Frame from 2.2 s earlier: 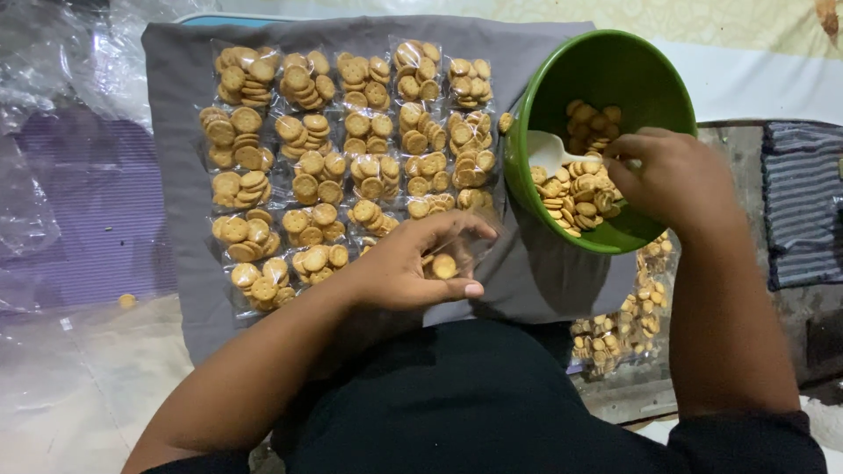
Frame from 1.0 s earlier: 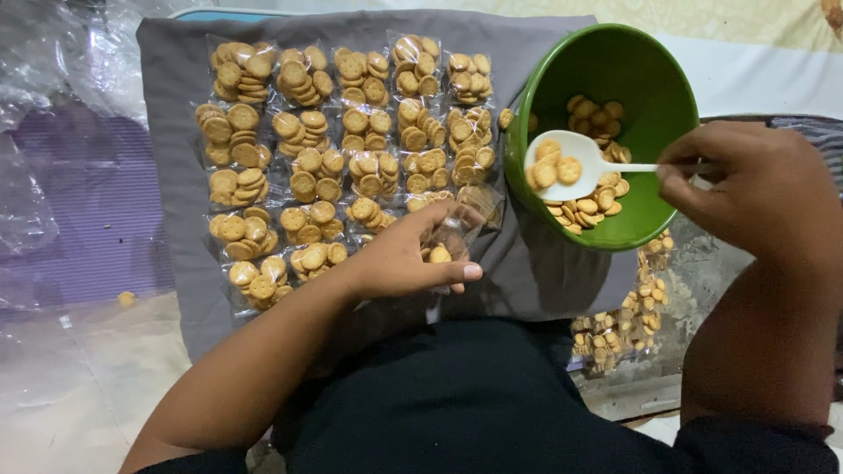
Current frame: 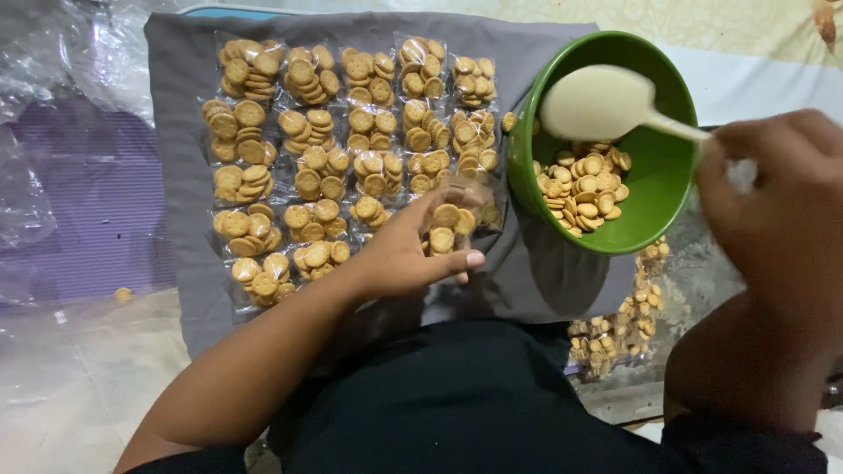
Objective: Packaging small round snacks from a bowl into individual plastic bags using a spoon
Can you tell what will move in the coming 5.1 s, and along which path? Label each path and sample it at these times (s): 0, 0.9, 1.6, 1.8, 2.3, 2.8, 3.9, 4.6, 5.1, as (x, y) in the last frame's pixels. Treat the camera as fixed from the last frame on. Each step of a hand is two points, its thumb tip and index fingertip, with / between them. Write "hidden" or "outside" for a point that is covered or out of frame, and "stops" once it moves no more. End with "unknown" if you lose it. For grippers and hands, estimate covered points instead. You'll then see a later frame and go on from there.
white plastic spoon: (637, 112) (577, 174) (603, 170) (551, 189) (542, 200) (555, 236) (651, 130) (579, 164) (603, 173)
small clear bag of crackers: (449, 228) (448, 241) (445, 232) (444, 232) (445, 238) (448, 248) (431, 222) (435, 231) (501, 300)
left hand: (480, 262)/(479, 204) (480, 272)/(482, 197) (479, 258)/(477, 194) (478, 261)/(458, 181) (481, 268)/(472, 194) (480, 284)/(483, 212) (460, 242)/(462, 187) (459, 221)/(470, 207) (539, 312)/(534, 270)
right hand: (712, 140)/(706, 143) (630, 180)/(633, 170) (682, 183)/(675, 172) (631, 188)/(637, 180) (604, 194)/(624, 189) (618, 221)/(636, 218) (721, 153)/(721, 141) (599, 207)/(606, 198) (493, 337)/(489, 311)

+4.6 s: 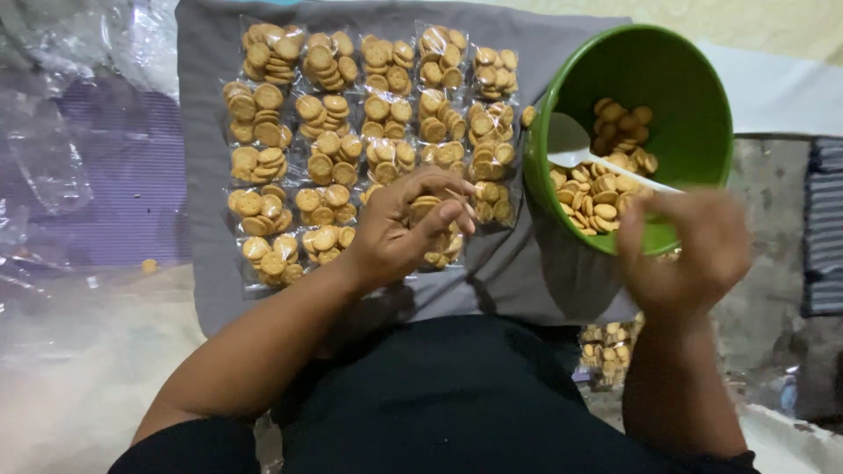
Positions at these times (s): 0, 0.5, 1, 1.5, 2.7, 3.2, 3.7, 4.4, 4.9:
white plastic spoon: (597, 161) (622, 171) stops
small clear bag of crackers: (433, 217) (498, 293) (502, 304) (497, 325) (500, 326) (504, 330) (496, 303) (499, 302) (497, 296)
left hand: (457, 208)/(471, 195) (535, 307)/(534, 264) (511, 298)/(516, 281) (490, 291)/(504, 301) (489, 299)/(491, 303) (489, 294)/(493, 292) (499, 315)/(501, 286) (501, 311)/(504, 276) (493, 304)/(496, 273)
right hand: (611, 205)/(619, 196) (488, 330)/(487, 303) (502, 322)/(502, 301) (513, 287)/(509, 307) (509, 299)/(497, 298) (507, 298)/(500, 291) (529, 290)/(542, 254) (536, 290)/(533, 277) (539, 298)/(528, 294)

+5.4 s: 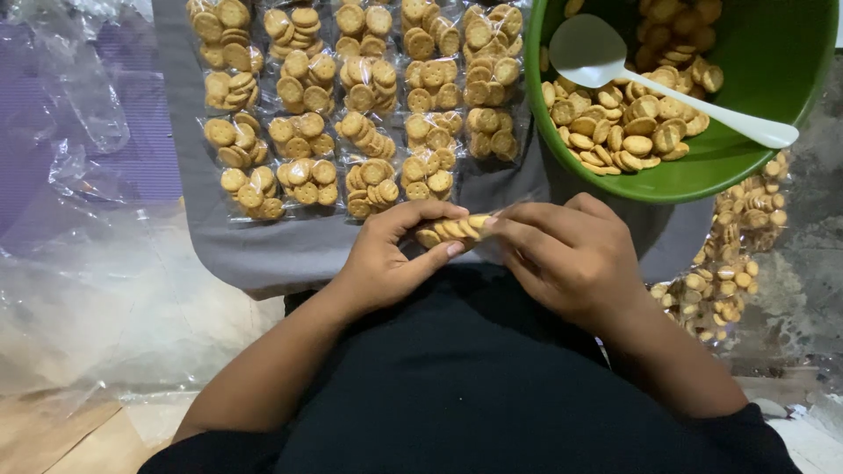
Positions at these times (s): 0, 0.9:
small clear bag of crackers: (454, 232) (457, 252)

